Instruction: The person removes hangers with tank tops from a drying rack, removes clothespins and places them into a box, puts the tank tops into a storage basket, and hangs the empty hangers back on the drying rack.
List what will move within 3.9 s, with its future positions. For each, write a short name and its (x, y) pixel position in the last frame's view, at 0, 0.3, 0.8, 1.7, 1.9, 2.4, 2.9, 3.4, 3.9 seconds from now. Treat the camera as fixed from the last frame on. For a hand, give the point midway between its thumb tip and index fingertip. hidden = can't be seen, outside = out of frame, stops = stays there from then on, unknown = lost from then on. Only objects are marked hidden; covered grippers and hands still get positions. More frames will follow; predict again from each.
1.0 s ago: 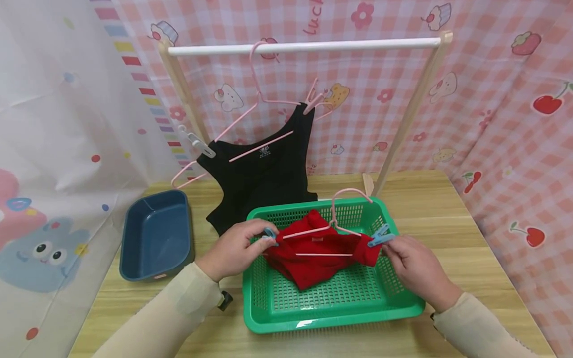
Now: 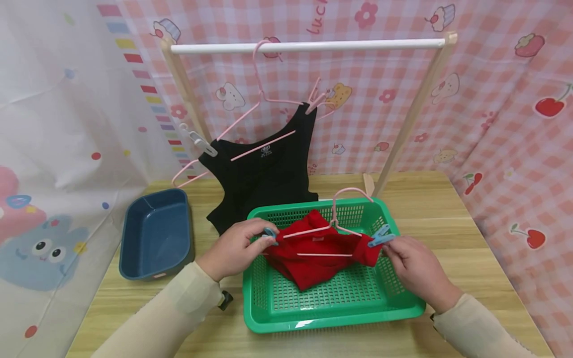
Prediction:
blue clothespin: (269, 233) (270, 233) (270, 234) (269, 233) (269, 233) (267, 231) (240, 214) (178, 212) (162, 231)
left hand: (277, 236) (277, 236) (277, 235) (275, 232) (275, 231) (272, 227) (249, 216) (191, 207) (175, 228)

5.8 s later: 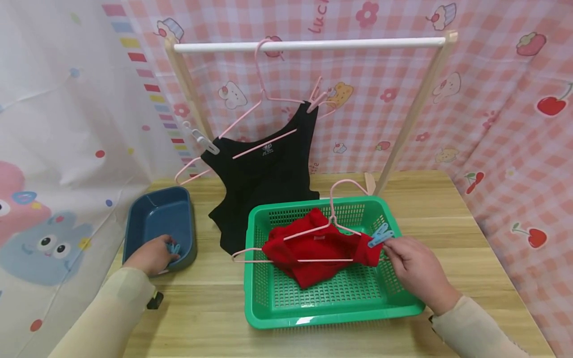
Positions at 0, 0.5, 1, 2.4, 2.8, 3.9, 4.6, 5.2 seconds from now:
red tank top: (316, 251) (315, 251) (314, 251) (326, 253) (330, 253) (345, 251) stops
pink hanger: (332, 231) (330, 230) (326, 227) (321, 222) (320, 213) (318, 209) stops
blue clothespin: (381, 235) (379, 236) (375, 235) (369, 236) stops
left hand: (182, 247) (184, 245) (204, 244) (323, 240) (332, 230) (346, 241) (350, 245) (345, 245)
right hand: (377, 246) (375, 247) (371, 246) (365, 245) stops

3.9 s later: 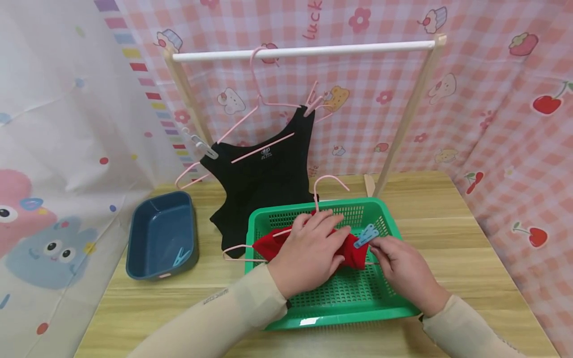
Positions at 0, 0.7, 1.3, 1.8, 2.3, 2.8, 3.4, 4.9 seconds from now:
red tank top: (344, 253) (350, 258) (347, 255) (347, 256) (286, 245) stops
left hand: (343, 242) (348, 246) (343, 246) (343, 247) (357, 244) (365, 239) stops

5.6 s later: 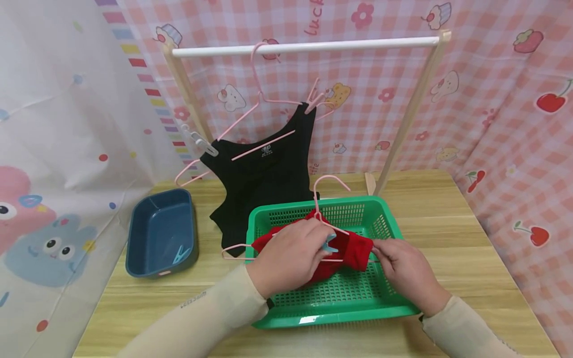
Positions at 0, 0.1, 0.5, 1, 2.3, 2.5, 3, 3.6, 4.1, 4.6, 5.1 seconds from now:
red tank top: (330, 261) (326, 256) (313, 253) stops
blue clothespin: (329, 244) (319, 243) (280, 238) (234, 233) (189, 233) (188, 234) (187, 237) (186, 240) stops
left hand: (330, 245) (319, 244) (282, 237) (237, 227) (193, 225) (192, 226) (192, 230) (191, 234) stops

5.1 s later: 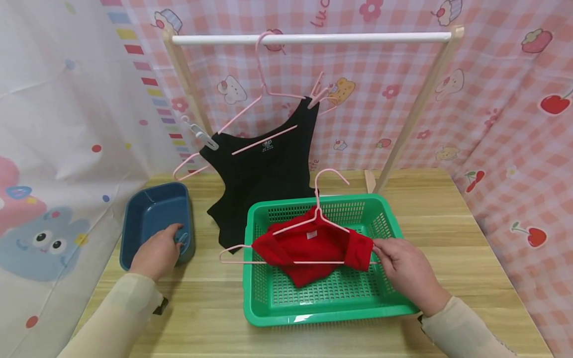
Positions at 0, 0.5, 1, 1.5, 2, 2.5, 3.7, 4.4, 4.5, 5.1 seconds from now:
left hand: (186, 233) (187, 235) (187, 236) (188, 236) (188, 236) (189, 236) (220, 214) (271, 232) (274, 233) (276, 234)

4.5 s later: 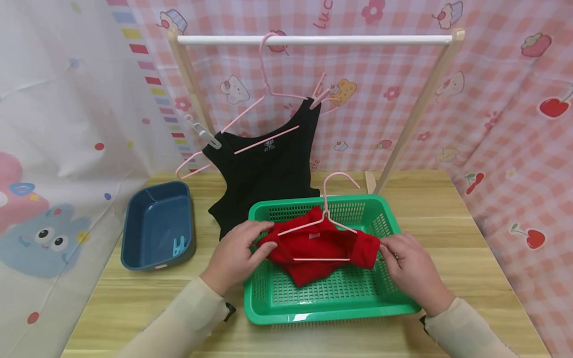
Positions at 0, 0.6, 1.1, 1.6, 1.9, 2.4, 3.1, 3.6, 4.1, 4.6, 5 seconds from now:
pink hanger: (325, 226) (328, 225) (334, 224) (345, 221) (350, 220) (354, 221) (360, 220) (364, 218) (368, 216) (364, 215) (349, 217)
left hand: (275, 232) (277, 233) (275, 232) (269, 231) (268, 229) (265, 230) (262, 229) (261, 229) (262, 231) (268, 236) (275, 236)
right hand: (372, 244) (375, 243) (380, 242) (389, 241) (393, 239) (398, 241) (403, 240) (406, 240) (409, 239) (406, 238) (395, 234)

